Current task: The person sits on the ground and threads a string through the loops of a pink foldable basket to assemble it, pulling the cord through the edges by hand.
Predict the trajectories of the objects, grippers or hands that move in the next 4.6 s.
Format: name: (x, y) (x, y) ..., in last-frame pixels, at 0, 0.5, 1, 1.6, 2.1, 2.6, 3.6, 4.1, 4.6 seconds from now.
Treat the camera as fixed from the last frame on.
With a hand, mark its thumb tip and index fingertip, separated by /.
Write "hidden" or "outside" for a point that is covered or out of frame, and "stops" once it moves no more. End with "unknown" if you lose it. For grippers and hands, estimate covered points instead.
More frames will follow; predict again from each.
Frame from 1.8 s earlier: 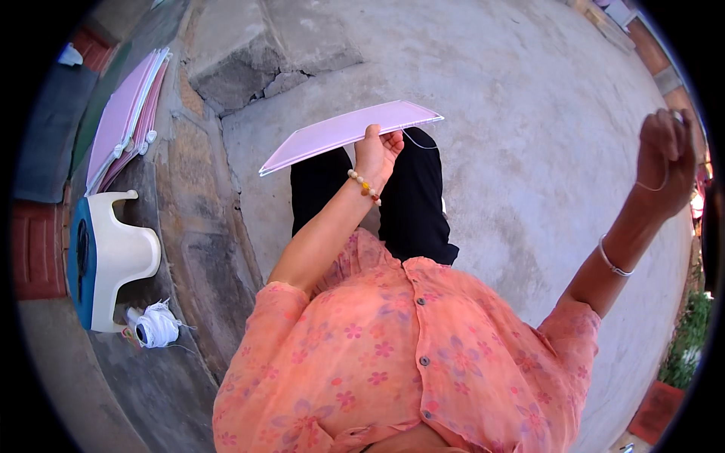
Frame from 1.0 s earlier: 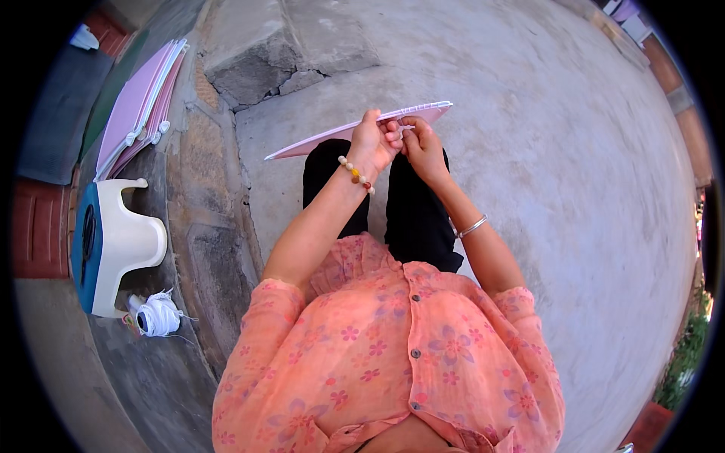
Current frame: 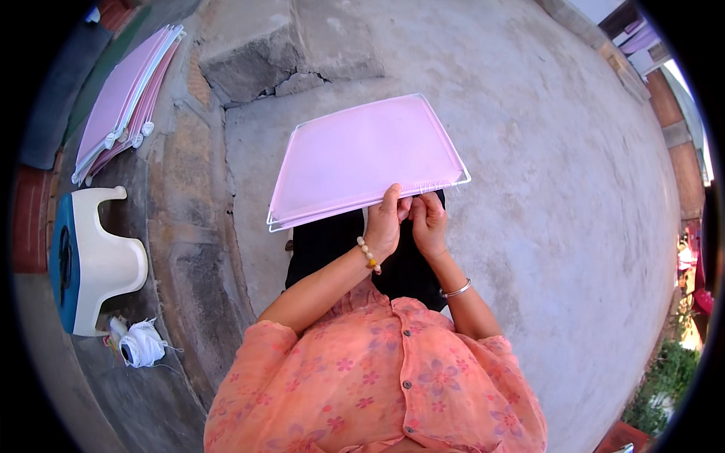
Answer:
pink fabric panels with white wire frame: (362, 155) (360, 156) (357, 160) (345, 164) (347, 166) (354, 167) (363, 162) (368, 165) (371, 163)
white thread with needle: hidden hidden hidden (425, 222) (434, 206) (443, 195) (410, 215) (408, 215) (433, 251)
left hand: (396, 184)/(402, 200) (393, 186)/(399, 206) (395, 188)/(399, 206) (392, 188)/(396, 203) (394, 185)/(397, 200) (396, 176)/(397, 186) (392, 195)/(394, 214) stops
right hand: (416, 199)/(412, 199) (413, 200)/(409, 201) (419, 191)/(412, 197) (424, 185)/(422, 182) (460, 132)/(456, 141) (674, 379)/(673, 372) (404, 218)/(400, 215) stops

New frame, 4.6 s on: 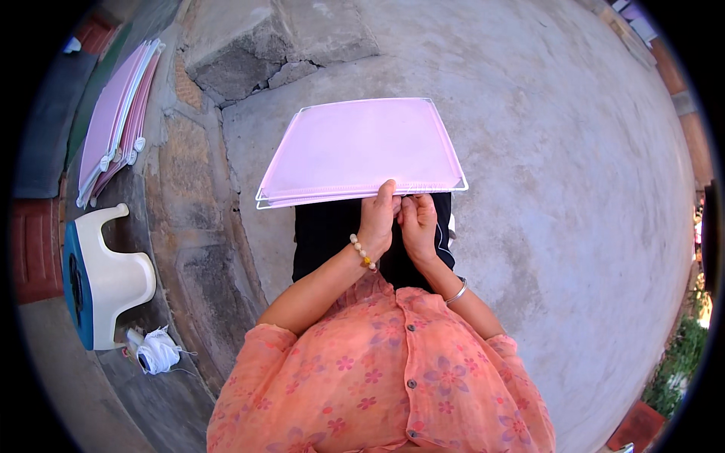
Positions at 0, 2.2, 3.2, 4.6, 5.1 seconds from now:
pink fabric panels with white wire frame: (364, 148) (365, 164) (344, 166) (346, 165) (352, 164)
white thread with needle: (438, 236) (430, 259) (406, 216) hidden hidden
left hand: (390, 180)/(391, 199) (403, 182)/(400, 200) (388, 202)/(386, 217) stops

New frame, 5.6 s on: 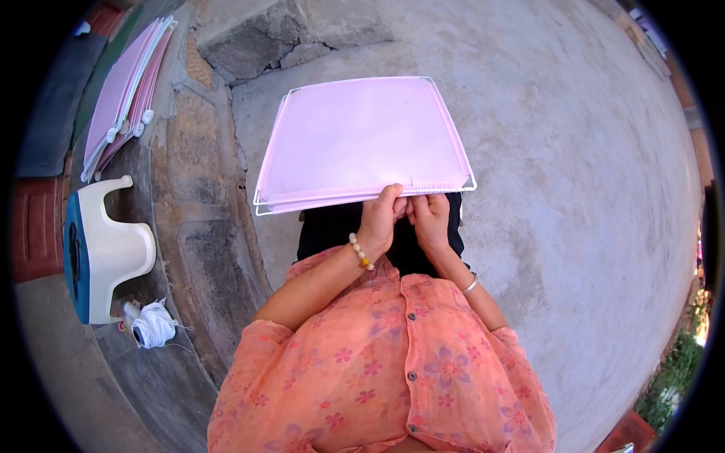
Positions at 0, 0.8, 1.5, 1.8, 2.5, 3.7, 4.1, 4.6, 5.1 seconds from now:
pink fabric panels with white wire frame: (362, 138) (354, 142) (352, 142) (380, 145) (391, 147) (401, 138) (403, 136) (403, 144) (403, 144)
white thread with needle: hidden (431, 233) (607, 220) (608, 222) (427, 179) (437, 207) (426, 218) (421, 222) (413, 226)
left hand: (397, 184)/(396, 204) (401, 179)/(401, 192) (403, 163)/(406, 175) (421, 164)/(421, 174) (408, 157)/(407, 174) (410, 165)/(418, 176) (408, 159)/(422, 163) (409, 226)/(414, 223) (403, 238)/(395, 241)
right hand: (414, 190)/(409, 201) (426, 175)/(426, 173) (705, 239)/(688, 235) (683, 230)/(665, 221) (455, 207)/(447, 191) (437, 238)/(435, 231) (423, 261)/(406, 253) (413, 275)/(417, 274) (411, 270)/(415, 276)

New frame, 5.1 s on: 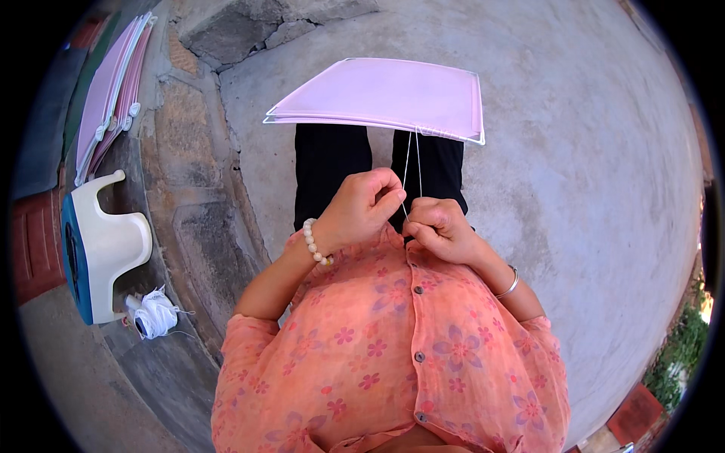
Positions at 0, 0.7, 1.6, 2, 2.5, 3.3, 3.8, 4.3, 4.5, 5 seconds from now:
pink fabric panels with white wire frame: (390, 99) (390, 99) (390, 99) (390, 99) (390, 99) (356, 101) (402, 92) (408, 93) (412, 95) (431, 100)
white thread with needle: (410, 181) (411, 177) (403, 189) (410, 195) (395, 184) (370, 108) (387, 83) (392, 91) (403, 94) (426, 86)
left hand: (400, 195)/(392, 199) (386, 172)/(411, 179) (389, 231)/(411, 169) (386, 229)/(413, 168) (376, 232)/(404, 176) (363, 124)/(374, 90) (383, 89)/(394, 72) (382, 85)/(389, 78) (388, 85)/(393, 81) (414, 84)/(415, 76)
right hand: (411, 228)/(416, 235) (417, 232)/(418, 234) (430, 406)/(404, 418) outside (416, 160)/(414, 117) (404, 42)/(400, 54) (418, 77)/(406, 69) (416, 88)/(410, 90) (418, 94)/(414, 97) (441, 89)/(436, 92)

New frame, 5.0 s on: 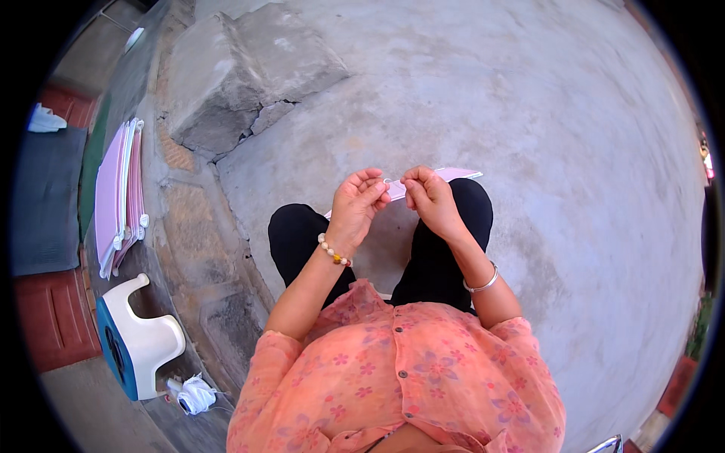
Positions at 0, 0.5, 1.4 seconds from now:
pink fabric panels with white wire frame: (402, 187) (347, 177) (318, 244)
white thread with needle: (392, 181) (319, 113) (363, 230)
left hand: (380, 183)/(380, 172) (300, 117)/(299, 103) (348, 235)/(347, 220)
right hand: (406, 181)/(403, 185) (389, 126)/(387, 129) (394, 208)/(391, 211)

